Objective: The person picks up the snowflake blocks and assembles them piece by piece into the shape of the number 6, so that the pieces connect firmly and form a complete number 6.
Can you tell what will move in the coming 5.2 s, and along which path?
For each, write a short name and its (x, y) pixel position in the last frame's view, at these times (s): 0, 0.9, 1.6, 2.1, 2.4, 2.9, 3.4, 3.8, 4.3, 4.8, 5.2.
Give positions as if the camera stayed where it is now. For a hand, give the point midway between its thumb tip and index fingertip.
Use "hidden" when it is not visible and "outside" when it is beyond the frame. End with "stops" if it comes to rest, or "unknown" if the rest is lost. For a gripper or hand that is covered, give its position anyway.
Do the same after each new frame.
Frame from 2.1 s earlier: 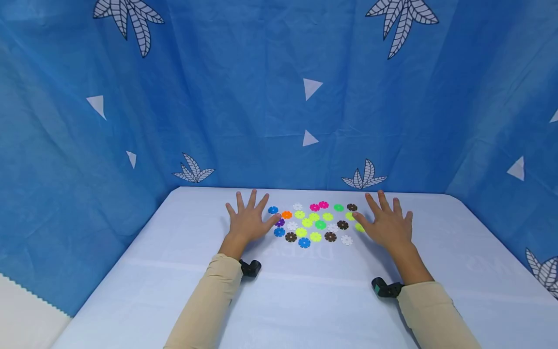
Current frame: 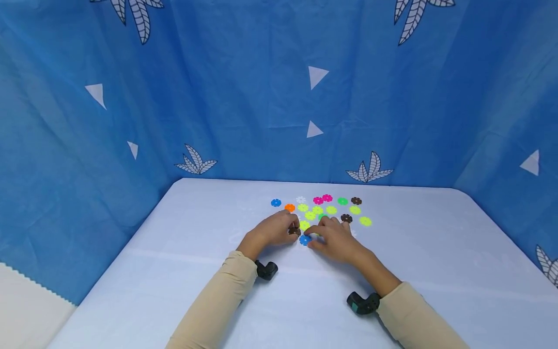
brown snowflake block: (293, 231) (301, 232) (304, 236) hidden hidden hidden (308, 244) stops
blue snowflake block: (305, 239) (310, 234) (311, 234) (311, 234) (311, 234) (313, 235) (312, 234) (312, 233) (314, 236) stops
white snowflake block: (350, 234) (350, 234) (350, 234) (350, 234) (350, 234) (350, 234) (350, 234) (350, 233) (332, 235) (327, 235) (325, 236)
left hand: (296, 237) (300, 234) (305, 236) (306, 236) (306, 237) (309, 238) (309, 239) (312, 240) stops
right hand: (306, 244) (312, 239) (313, 238) (312, 239) (312, 238) (342, 230) (353, 237) (350, 237) (334, 241) (329, 241) (327, 242)

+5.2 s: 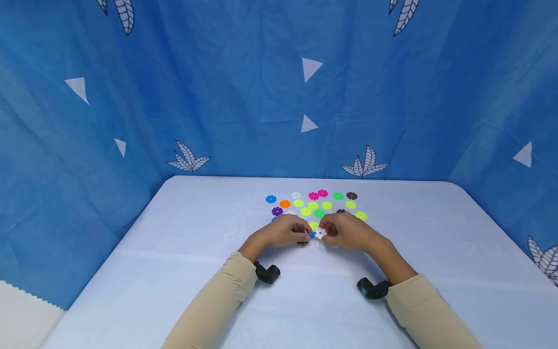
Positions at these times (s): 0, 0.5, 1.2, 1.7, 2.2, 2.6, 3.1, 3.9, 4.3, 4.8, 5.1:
brown snowflake block: hidden hidden hidden hidden hidden hidden (328, 225) (327, 230) (323, 232) stops
right hand: (322, 239) (321, 239) (319, 241) (319, 241) (318, 239) (314, 238) (330, 226) (326, 235) (325, 234) stops

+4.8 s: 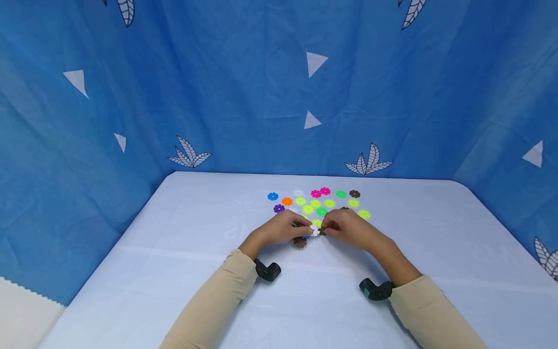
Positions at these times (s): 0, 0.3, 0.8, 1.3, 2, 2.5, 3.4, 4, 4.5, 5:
neon yellow snowflake block: (364, 214) (364, 214) (364, 214) (364, 214) (364, 214) (364, 214) (365, 214) (361, 217) (355, 220) (336, 230)
right hand: (323, 234) (323, 234) (323, 234) (322, 234) (321, 233) (320, 234) (365, 215) (366, 219) (359, 221) (340, 229)

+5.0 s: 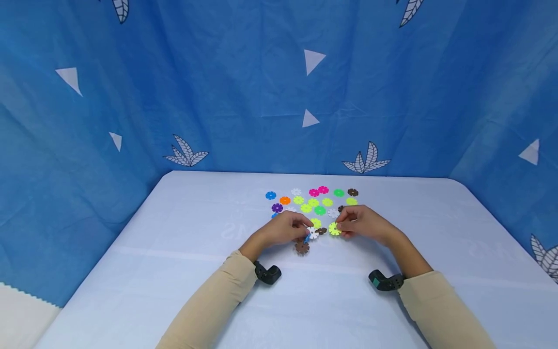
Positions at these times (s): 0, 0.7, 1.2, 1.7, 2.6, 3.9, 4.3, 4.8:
brown snowflake block: (342, 208) (342, 208) (342, 208) (342, 208) (342, 208) (349, 219) (343, 228) (335, 229)
right hand: (338, 228) (333, 231) (333, 231) (333, 231) (334, 229) (349, 222) (346, 228) (340, 231)

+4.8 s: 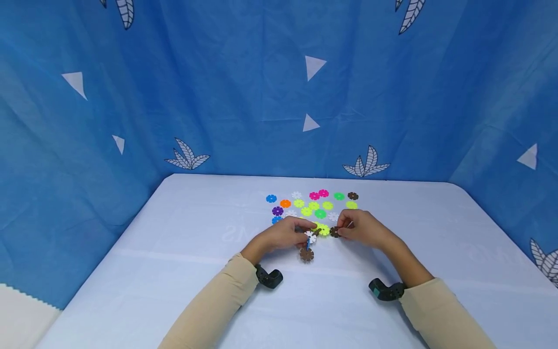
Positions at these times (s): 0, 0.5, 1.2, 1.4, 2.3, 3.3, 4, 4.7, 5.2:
brown snowflake block: (306, 254) (306, 255) (319, 262) (316, 264) (310, 270) stops
blue snowflake block: (309, 245) (308, 247) (317, 252) (314, 253) (308, 259) stops
white snowflake block: (310, 238) (310, 239) (314, 243) (312, 244) (306, 251) stops
brown snowflake block: (316, 232) (316, 233) (317, 236) (315, 237) (310, 243) hidden hidden hidden hidden
brown snowflake block: (335, 232) (333, 233) (332, 231) (331, 232) (326, 235) stops
white snowflake block: (332, 217) (332, 217) (332, 217) (332, 217) (332, 217) (332, 217) (338, 227) (338, 235) (333, 235)
right hand: (339, 233) (336, 233) (336, 235) (334, 235) (327, 240) (342, 220) (340, 231) (339, 233) (334, 232)

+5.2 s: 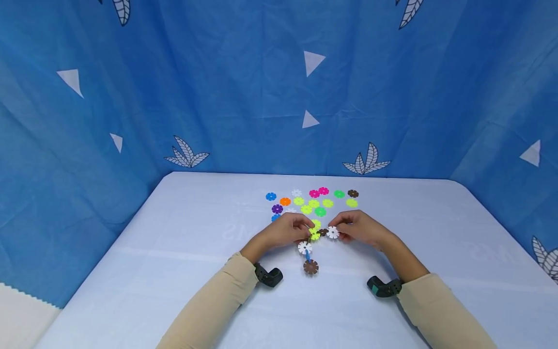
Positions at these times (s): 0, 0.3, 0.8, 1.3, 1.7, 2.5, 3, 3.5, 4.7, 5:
white snowflake block: (332, 233) (331, 231) (332, 233) (330, 234) (330, 233) (329, 234) (329, 233) (329, 234) (324, 227) (322, 226)
neon yellow snowflake block: (316, 224) (316, 224) (316, 224) (316, 224) (316, 224) (316, 224) (320, 227) (321, 226) (334, 229) (332, 228)
right hand: (333, 230) (332, 229) (331, 231) (329, 232) (329, 230) (318, 223) (325, 226) (324, 228) (339, 232) (336, 231)

